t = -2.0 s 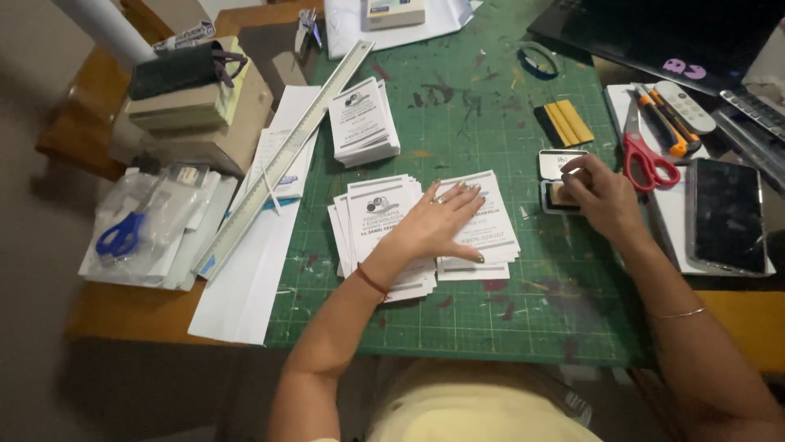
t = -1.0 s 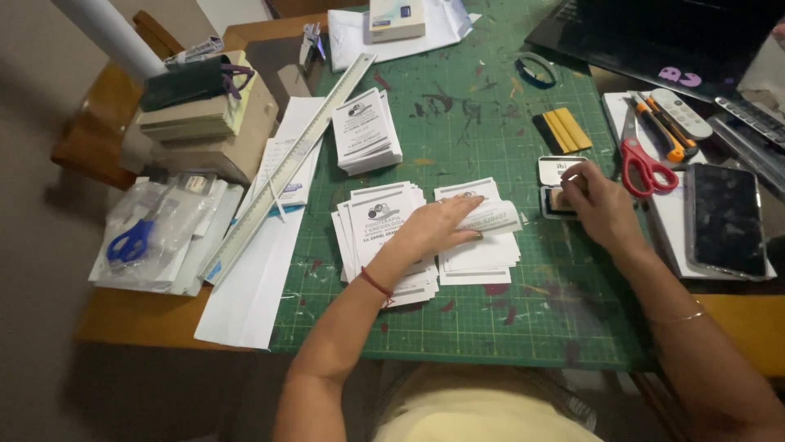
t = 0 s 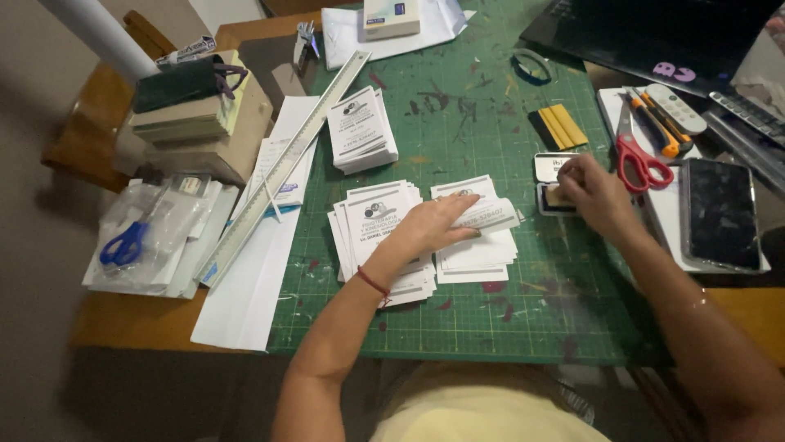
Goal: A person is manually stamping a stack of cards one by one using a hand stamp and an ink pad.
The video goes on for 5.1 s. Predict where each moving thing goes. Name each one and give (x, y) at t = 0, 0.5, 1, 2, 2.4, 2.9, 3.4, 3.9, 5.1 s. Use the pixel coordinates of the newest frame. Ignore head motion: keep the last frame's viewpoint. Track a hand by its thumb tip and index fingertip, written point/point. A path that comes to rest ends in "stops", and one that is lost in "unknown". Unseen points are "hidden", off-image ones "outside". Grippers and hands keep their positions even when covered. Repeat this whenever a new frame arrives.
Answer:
small wooden hand stamp: (557, 196) (557, 196) (562, 194) (467, 247) (467, 246) (570, 173) (568, 177) (563, 179) (564, 182)
white printed folded card: (475, 222) (475, 222) (476, 220) (473, 221) (474, 214) (481, 216) (393, 217) (388, 240) (385, 226)
left hand: (476, 234)/(480, 196) (475, 233)/(480, 196) (472, 208)/(469, 178) (468, 206)/(466, 178) (468, 208)/(468, 179) (462, 194)/(463, 163) (367, 198)/(366, 165) (382, 268)/(388, 243) (465, 267)/(464, 210)
right hand: (562, 182)/(559, 172) (559, 184)/(559, 173) (570, 181)/(568, 175) (468, 240)/(467, 228) (472, 238)/(465, 223) (595, 152)/(593, 150) (587, 157)/(586, 152) (578, 160)/(575, 156) (572, 165)/(568, 155)

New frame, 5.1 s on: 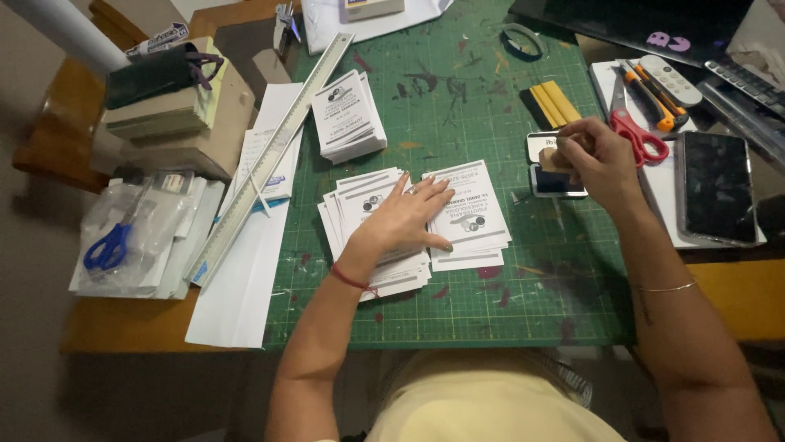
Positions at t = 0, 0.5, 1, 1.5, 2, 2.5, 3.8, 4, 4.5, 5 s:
small wooden hand stamp: (553, 160) (553, 161) (555, 160) (556, 159) (553, 168) (549, 176) stops
left hand: (458, 252)/(454, 194) (457, 248)/(455, 194) (436, 210)/(453, 175) (453, 203)/(456, 192) (452, 198)/(453, 194) stops
right hand: (561, 142)/(556, 132) (559, 143)/(554, 134) (559, 143)/(556, 134) (562, 144)/(557, 134) (558, 153)/(553, 142) (555, 163)/(549, 154) (552, 160)/(552, 163) (551, 162)/(553, 163) (556, 169)/(560, 161) (555, 164)/(562, 162)

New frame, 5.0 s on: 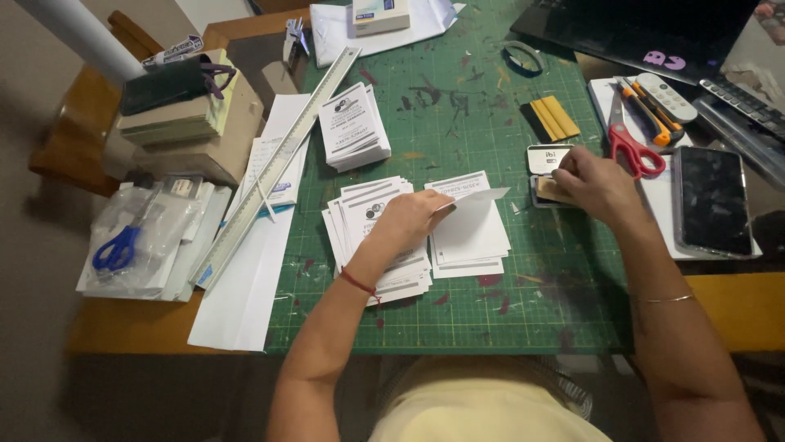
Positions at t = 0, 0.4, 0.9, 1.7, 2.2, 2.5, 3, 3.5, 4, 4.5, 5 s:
small wooden hand stamp: (549, 189) (546, 190) (548, 191) (507, 216) (460, 241) (459, 242) (506, 207) (558, 171) (558, 169) (552, 187) (548, 189)
white printed folded card: (469, 219) (468, 218) (469, 217) (466, 219) (461, 215) (458, 216) (464, 221) (405, 191) (383, 239) (377, 224) (377, 224)
left hand: (450, 210)/(453, 206) (451, 210)/(454, 204) (450, 212)/(453, 203) (450, 203)/(452, 204) (451, 202)/(451, 202) (451, 203)/(450, 202) (446, 202)/(451, 196) (366, 182)/(369, 155) (345, 253)/(368, 233) (453, 255)/(461, 220) (463, 261)/(462, 217)
right hand: (555, 176)/(562, 174) (551, 177)/(559, 175) (552, 180)/(564, 179) (517, 206)/(520, 201) (465, 234)/(471, 227) (464, 236)/(474, 230) (521, 191)/(521, 191) (580, 152)/(583, 153) (576, 153)/(581, 154) (555, 179)/(567, 176) (550, 181)/(566, 173)

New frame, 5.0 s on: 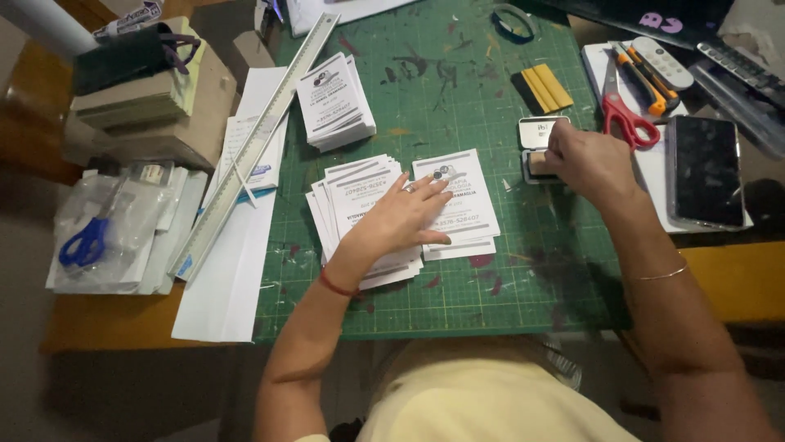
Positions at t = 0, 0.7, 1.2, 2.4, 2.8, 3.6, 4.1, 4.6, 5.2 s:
small wooden hand stamp: (541, 163) (548, 152) (544, 159) (542, 154) (542, 157) (455, 219) (445, 222) (469, 210) (542, 147)
white printed folded card: (456, 196) (456, 196) (456, 196) (456, 202) (458, 201) (454, 194) (452, 192) (453, 198) (381, 180)
left hand: (454, 242)/(453, 196) (446, 245)/(451, 192) (444, 245)/(448, 192) (418, 200)/(445, 177) (434, 199)/(442, 184) (433, 183)/(436, 179) (434, 184)/(436, 179) (432, 182)/(438, 174) (332, 167)/(341, 138)
right hand: (543, 155)/(560, 146) (557, 151)/(568, 141) (553, 155)/(559, 146) (553, 151)/(559, 143) (549, 152)/(557, 146) (458, 215)/(470, 203) (448, 214)/(462, 210) (474, 203)/(480, 196) (555, 127)/(562, 132)

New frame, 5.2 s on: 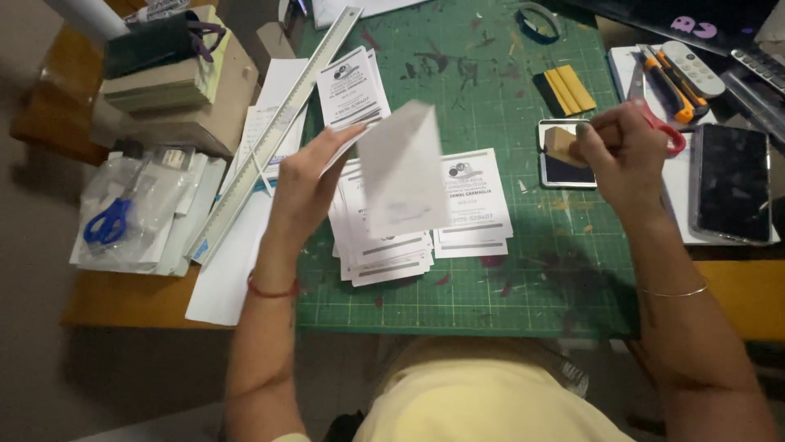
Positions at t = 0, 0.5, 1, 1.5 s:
small wooden hand stamp: (564, 145) (567, 142) (562, 164) (563, 162)
white printed folded card: (400, 169) (379, 215) (376, 194) (376, 194)
left hand: (353, 154)/(362, 126) (334, 223)/(366, 207) (448, 218)/(461, 192) (461, 241)/(467, 182)
right hand: (579, 125)/(586, 129) (584, 125)/(592, 125) (565, 152)/(580, 150) (567, 154)/(578, 152)

